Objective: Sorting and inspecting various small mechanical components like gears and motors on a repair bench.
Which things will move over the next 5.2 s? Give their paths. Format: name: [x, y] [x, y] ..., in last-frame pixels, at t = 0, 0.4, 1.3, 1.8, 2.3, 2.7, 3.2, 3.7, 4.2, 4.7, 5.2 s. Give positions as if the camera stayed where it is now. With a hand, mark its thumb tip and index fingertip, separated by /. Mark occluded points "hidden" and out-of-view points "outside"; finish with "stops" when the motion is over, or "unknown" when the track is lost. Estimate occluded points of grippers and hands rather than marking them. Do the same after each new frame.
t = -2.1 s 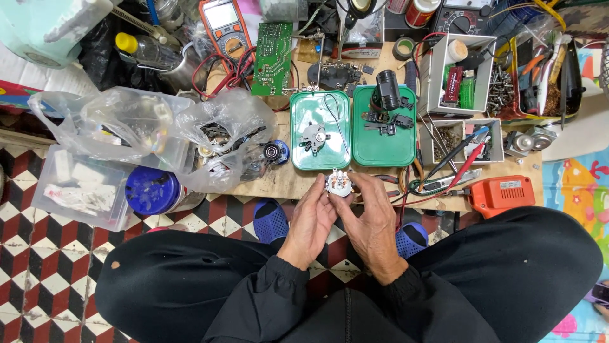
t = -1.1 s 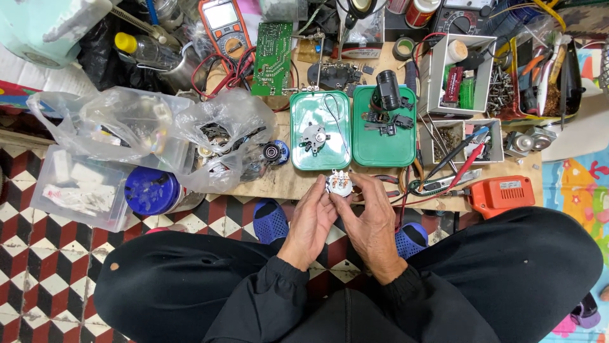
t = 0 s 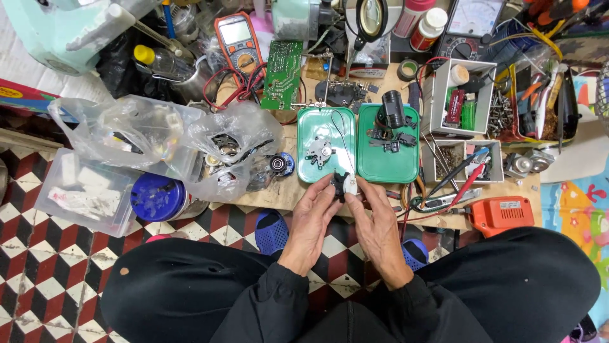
white round rotary switch: [350, 185] hidden hidden [353, 169] [350, 164] [348, 166] [344, 169] [341, 172] [339, 169] stops
grey and black gear mechanism: [339, 186] [337, 171] [341, 172] [344, 170] [341, 168] [339, 172] [336, 173] [332, 173] [337, 171] [338, 167] [339, 174]
left hand: [333, 188]/[333, 173] [347, 183]/[332, 155] [354, 182]/[340, 153] [349, 187]/[340, 157] [349, 179]/[331, 153] [326, 169]/[328, 158] [324, 169]/[329, 161] [322, 167]/[325, 158] [334, 170]/[329, 155] [337, 167]/[328, 150] [337, 166]/[329, 147]
right hand: [346, 196]/[353, 177] [350, 186]/[343, 175] [362, 175]/[352, 159] [363, 175]/[359, 171] [359, 173]/[357, 157] [357, 175]/[356, 159] [355, 176]/[352, 163] [348, 179]/[344, 167] [353, 180]/[349, 168] [351, 179]/[351, 166] [359, 184]/[356, 165]

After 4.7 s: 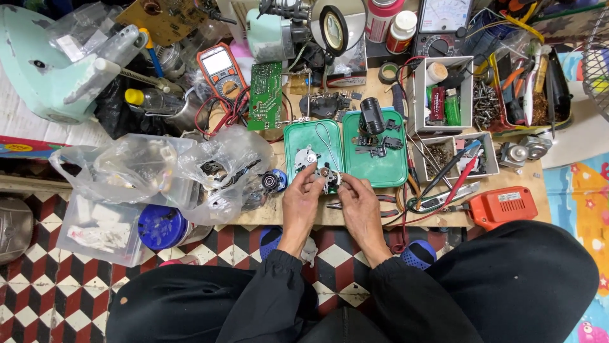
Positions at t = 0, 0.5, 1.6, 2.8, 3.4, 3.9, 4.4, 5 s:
red multimeter probe: [462, 179] [462, 179] [462, 179] [357, 230] [383, 184] [382, 188] [379, 184] [372, 192]
black multimeter probe: [445, 170] [445, 170] [445, 170] [336, 232] [270, 170] [292, 176] [289, 186] [281, 190]
left hand: [324, 180]/[316, 164] [325, 179]/[316, 161] [276, 186]/[312, 209] [323, 228]/[319, 206] [304, 178]/[300, 169] [335, 179]/[336, 171] [336, 178]/[337, 168] [331, 180]/[330, 174]
right hand: [340, 190]/[339, 177] [347, 194]/[343, 176] [428, 178]/[468, 182] [366, 241]/[365, 216] [387, 182]/[380, 176] [370, 184]/[373, 178] [367, 177]/[362, 171] [353, 183]/[353, 177]

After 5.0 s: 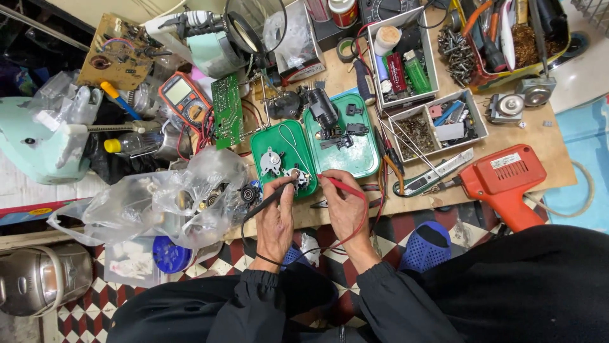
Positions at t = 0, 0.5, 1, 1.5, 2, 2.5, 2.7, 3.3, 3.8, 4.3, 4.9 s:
black multimeter probe: [269, 199] [268, 197] [276, 182] [279, 176] [281, 177] [281, 176] [282, 176] [280, 176] [283, 170] [254, 183] [268, 191]
left hand: [291, 187]/[293, 179] [291, 186]/[293, 180] [300, 176]/[300, 172] [300, 174]/[300, 172] [303, 175]/[299, 171] [304, 175]/[299, 171] [304, 176]/[300, 172] [298, 179]/[294, 174] [299, 176]/[297, 176] [270, 180]/[275, 178] [276, 189]/[281, 185]

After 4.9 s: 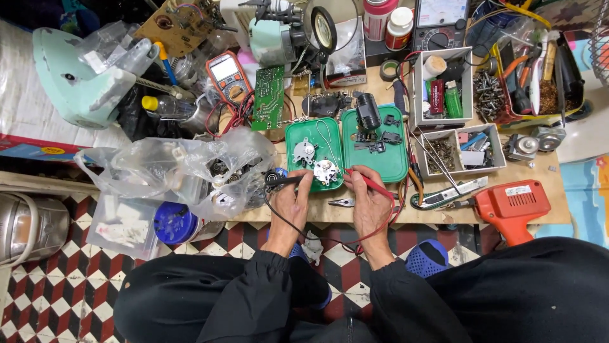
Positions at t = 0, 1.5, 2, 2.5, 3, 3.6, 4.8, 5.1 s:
black multimeter probe: [286, 180] [299, 170] [294, 176] [297, 182] [299, 183] [303, 182] stops
left hand: [309, 175]/[311, 173] [323, 173]/[323, 175] [321, 180]/[324, 177] [321, 184]/[325, 182] stops

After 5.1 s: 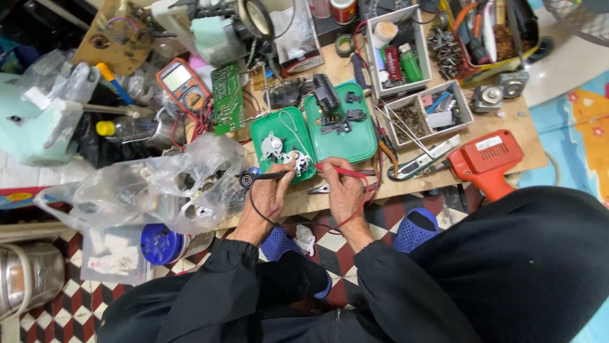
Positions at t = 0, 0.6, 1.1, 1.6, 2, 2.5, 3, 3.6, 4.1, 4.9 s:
white round rotary switch: [298, 161] [298, 161] [298, 161] [298, 161] [298, 161] [298, 161] [298, 161] [298, 161] [301, 171] [284, 173]
grey and black gear mechanism: [302, 168] [302, 168] [302, 168] [302, 168] [302, 168] [302, 168] [302, 168] [302, 174] [303, 179] [277, 175]
red multimeter probe: [344, 171] [343, 172] [344, 171] [339, 170] [340, 167] [348, 166] [382, 184] [430, 143] [417, 143] [402, 143]
black multimeter probe: [271, 175] [269, 173] [272, 173] [265, 173] [267, 168] [267, 170] [358, 193] [409, 130] [408, 138] [406, 151]
left hand: [293, 174]/[294, 171] [294, 172]/[297, 170] [295, 173]/[298, 170] [288, 173]/[291, 166] [287, 171]/[289, 167] [288, 173]/[291, 167] [334, 207]/[329, 199] [305, 186]/[284, 166] [301, 181]/[276, 162] [265, 185]/[263, 171]
right hand: [326, 165]/[323, 162] [326, 166]/[323, 164] [327, 166]/[324, 164] [325, 166]/[320, 164] [325, 164]/[318, 162] [331, 162]/[325, 159] [364, 177]/[348, 181] [417, 152]/[397, 130] [414, 140]/[403, 125] [268, 185]/[275, 167]

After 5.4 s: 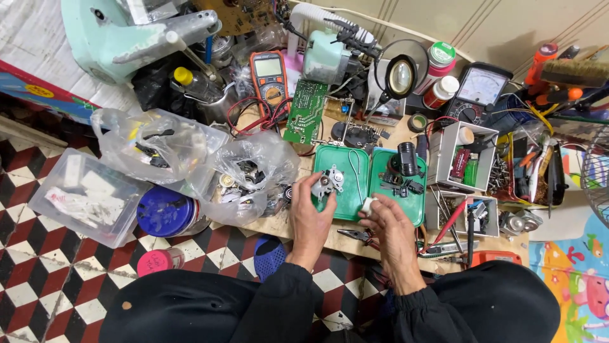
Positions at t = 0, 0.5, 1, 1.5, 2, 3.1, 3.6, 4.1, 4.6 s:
white round rotary switch: [368, 206] [360, 214] hidden hidden hidden [354, 194] stops
grey and black gear mechanism: [323, 187] [336, 178] [334, 182] [359, 206] [212, 183] [130, 146] hidden hidden hidden
grey and black gear mechanism: [334, 178] [336, 170] [333, 175] [361, 194] [207, 172] [125, 153] hidden hidden hidden
clear plastic bag of small parts: [150, 147] [150, 147] [150, 147] [150, 147] [150, 147] [131, 151] [134, 129] [132, 118] [166, 115]
left hand: [334, 195]/[320, 172] [348, 190]/[335, 157] [345, 187]/[328, 156] [364, 219]/[349, 167] [63, 160]/[9, 126] [33, 146]/[21, 123] [21, 121]/[9, 87] [66, 119]/[62, 110] [274, 225]/[278, 212]
right hand: [374, 204]/[373, 196] [370, 210]/[366, 204] [347, 203]/[353, 182] [370, 192]/[355, 190] [200, 168]/[191, 157] [129, 158]/[117, 123] [141, 130]/[156, 103] [168, 123]/[161, 104] [448, 168]/[441, 168]

